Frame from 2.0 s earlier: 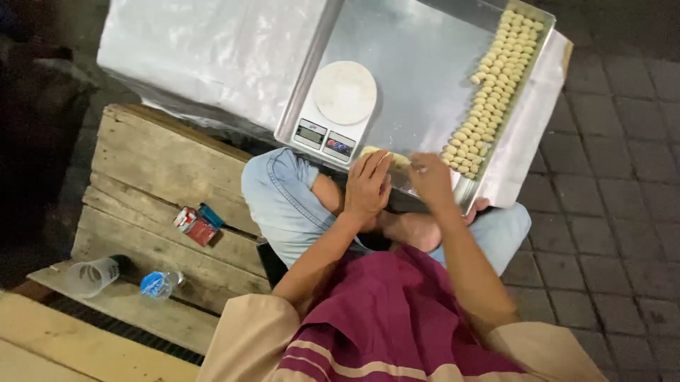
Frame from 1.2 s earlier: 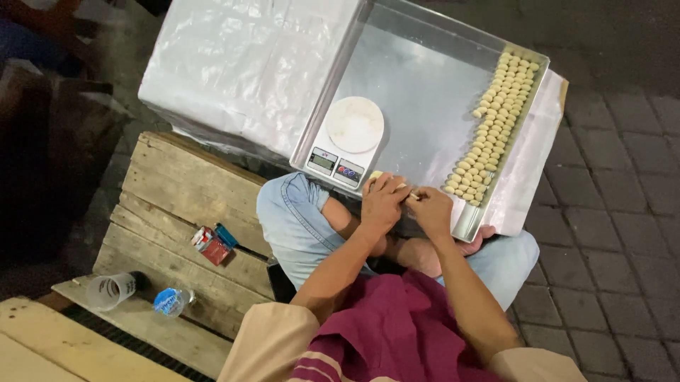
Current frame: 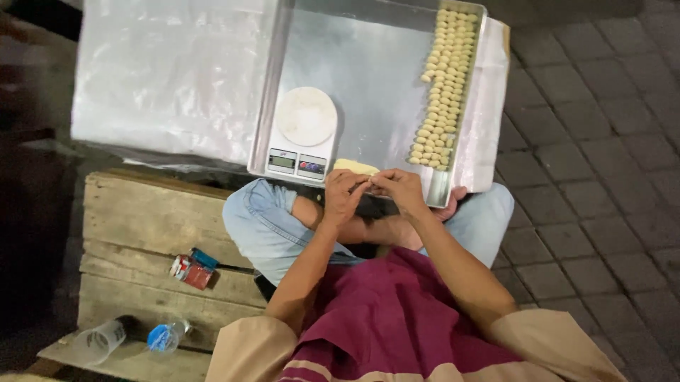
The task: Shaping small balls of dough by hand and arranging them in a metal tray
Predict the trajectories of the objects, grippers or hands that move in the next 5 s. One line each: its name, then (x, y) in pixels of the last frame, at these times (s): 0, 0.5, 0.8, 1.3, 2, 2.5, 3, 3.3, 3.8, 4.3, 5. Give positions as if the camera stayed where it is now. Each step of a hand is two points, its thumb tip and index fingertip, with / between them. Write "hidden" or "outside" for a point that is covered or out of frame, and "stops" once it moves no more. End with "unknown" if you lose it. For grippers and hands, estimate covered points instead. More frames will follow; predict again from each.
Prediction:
small dough ball: (371, 181) (370, 180) (370, 182) (386, 177) (400, 182) (399, 182) (398, 189) hidden hidden hidden hidden
left hand: (370, 183)/(367, 177) (367, 183)/(366, 181) (367, 183)/(364, 179) (331, 181)/(328, 169) (287, 282)/(262, 268) (295, 277)/(261, 268) (239, 251)/(217, 236) (363, 224)/(376, 208) (409, 249)/(405, 222) (387, 242)/(405, 235) (386, 260)/(410, 244)
right hand: (374, 178)/(376, 177) (374, 185)/(374, 178) (373, 181)/(375, 176) (389, 174)/(391, 170) (401, 184)/(405, 180) (401, 183)/(404, 180) (404, 193)/(407, 185) (369, 246)/(373, 239) (399, 258)/(395, 221) (433, 289)/(444, 215) (401, 292)/(410, 235)

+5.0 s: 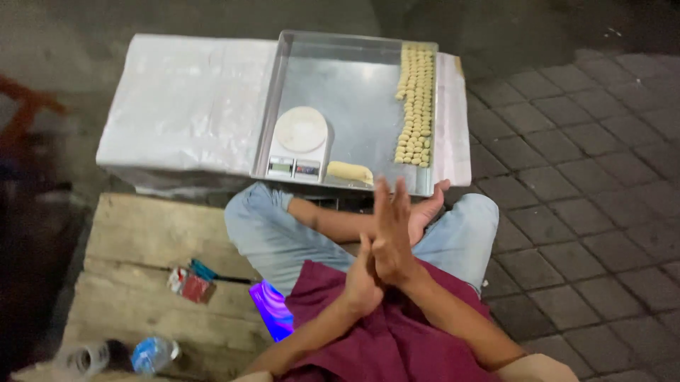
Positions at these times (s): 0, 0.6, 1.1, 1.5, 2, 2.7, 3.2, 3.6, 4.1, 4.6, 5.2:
small dough ball: hidden hidden hidden (370, 181) (401, 110) stops
left hand: (366, 241)/(390, 229) (363, 217)/(375, 218) (388, 176)/(395, 183) (357, 167)/(378, 164) (347, 170)/(350, 162) (363, 190)/(366, 177) (363, 179)/(366, 171) (363, 187)/(367, 173) (375, 192)/(374, 174) (312, 153)/(306, 134) (368, 184)/(368, 173)
right hand: (369, 243)/(375, 192) (361, 250)/(367, 198) (391, 165)/(411, 139) (365, 183)/(369, 174) (404, 116)/(402, 110) (370, 196)/(376, 178) (365, 189)/(372, 183) (375, 182)/(376, 178) (374, 184)/(380, 185) (373, 183)/(373, 183) (370, 184)/(372, 174)

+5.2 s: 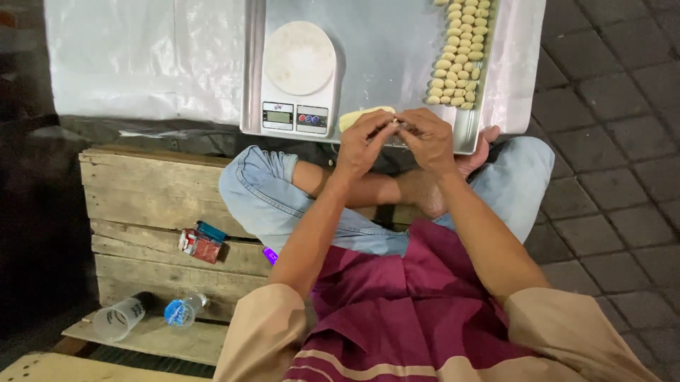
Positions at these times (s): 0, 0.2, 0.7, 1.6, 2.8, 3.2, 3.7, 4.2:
small dough ball: (395, 123) (394, 124) (400, 126) (396, 132) (395, 128) (383, 149) hidden hidden
left hand: (391, 128)/(390, 112) (390, 131)/(392, 118) (393, 133)/(395, 121) (389, 129)/(391, 126) (393, 133)/(394, 122) (381, 136)/(384, 128) (390, 160)/(402, 141) (378, 92)/(401, 71)
right hand: (394, 128)/(396, 113) (397, 126)/(396, 118) (400, 131)/(403, 122) (399, 136)/(402, 131) (402, 130)/(405, 127) (378, 154)/(385, 143) (378, 138)/(379, 70) (380, 97)/(392, 35)

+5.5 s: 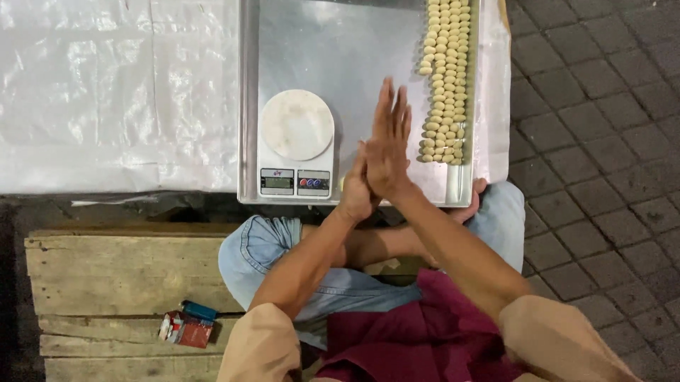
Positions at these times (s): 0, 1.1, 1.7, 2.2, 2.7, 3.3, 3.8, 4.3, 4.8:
pale yellow dough log: (343, 184) (343, 184) (343, 184) (343, 184) (343, 184) (374, 168) (373, 165) (361, 153) (367, 146)
small dough ball: hidden (417, 88) (386, 94) (392, 105) (416, 77) (427, 55) stops
small dough ball: hidden hidden hidden hidden hidden hidden (384, 160) (398, 169) (390, 183)
left hand: (359, 140)/(386, 141) (347, 127)/(360, 118) (345, 126)/(357, 117) (344, 126)/(354, 119) (344, 126)/(356, 120) (378, 179)/(380, 158) (373, 171)/(383, 158) (366, 155)/(367, 139) (391, 190)/(388, 181)
right hand: (360, 145)/(374, 96) (420, 95)/(419, 88) (378, 110)/(391, 80) (400, 105)/(404, 94) (418, 76)/(420, 74) (397, 162)/(397, 150) (382, 164)/(390, 160) (391, 170)/(394, 164) (391, 187)/(396, 178)

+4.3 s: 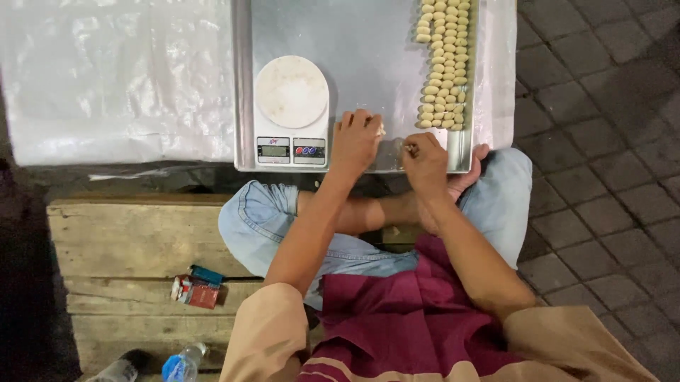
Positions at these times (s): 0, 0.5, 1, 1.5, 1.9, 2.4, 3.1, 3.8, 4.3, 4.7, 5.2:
small dough ball: (410, 149) (398, 159) (403, 157) (403, 157) (405, 159) (404, 163) (409, 157) hidden hidden hidden hidden
left hand: (380, 136)/(380, 120) (402, 169)/(400, 161) (410, 170)/(412, 161) (406, 166)/(405, 156) (404, 164)/(405, 158) (406, 165)/(402, 160) (397, 157)/(397, 154) (448, 205)/(447, 203) (419, 199)/(440, 188) (428, 195)/(433, 199) (424, 189)/(441, 174)
right hand: (404, 149)/(406, 143) (403, 167)/(408, 157) (414, 167)/(418, 158) (412, 168)/(416, 158) (409, 175)/(414, 163) (413, 178)/(414, 166) (419, 164)/(419, 155) (450, 207)/(442, 159) (443, 293)/(434, 215) (505, 272)/(465, 213) (446, 206)/(482, 136)

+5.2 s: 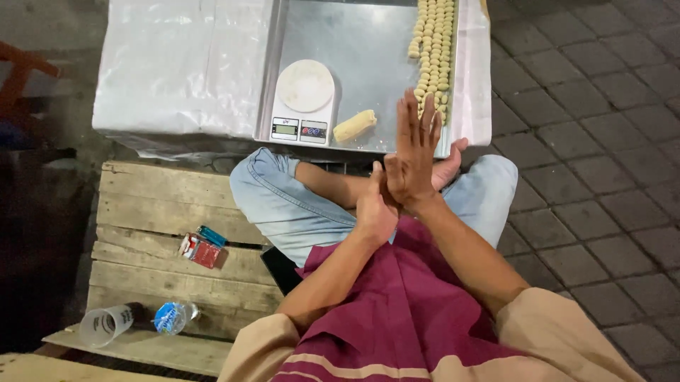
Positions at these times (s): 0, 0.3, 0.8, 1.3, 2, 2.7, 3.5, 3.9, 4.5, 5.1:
pale yellow dough log: (354, 125) (354, 125) (354, 125) (354, 125) (354, 125) (317, 123) (324, 92) (327, 77) (334, 76) (341, 76)
small dough ball: hidden hidden (369, 172) (386, 131) (390, 82) (383, 70) stops
left hand: (379, 166)/(399, 160) (384, 169)/(394, 171) (372, 169)/(373, 157) (255, 152)/(248, 137) (220, 175)/(218, 169) (222, 177)/(221, 182) (225, 183)/(222, 187) (227, 183)/(224, 187) (226, 179)/(224, 183) (229, 183)/(227, 191)
right hand: (378, 159)/(404, 104) (377, 163)/(400, 117) (370, 155)/(365, 132) (384, 134)/(381, 126) (390, 77)/(387, 73) (314, 127)/(314, 118) unknown

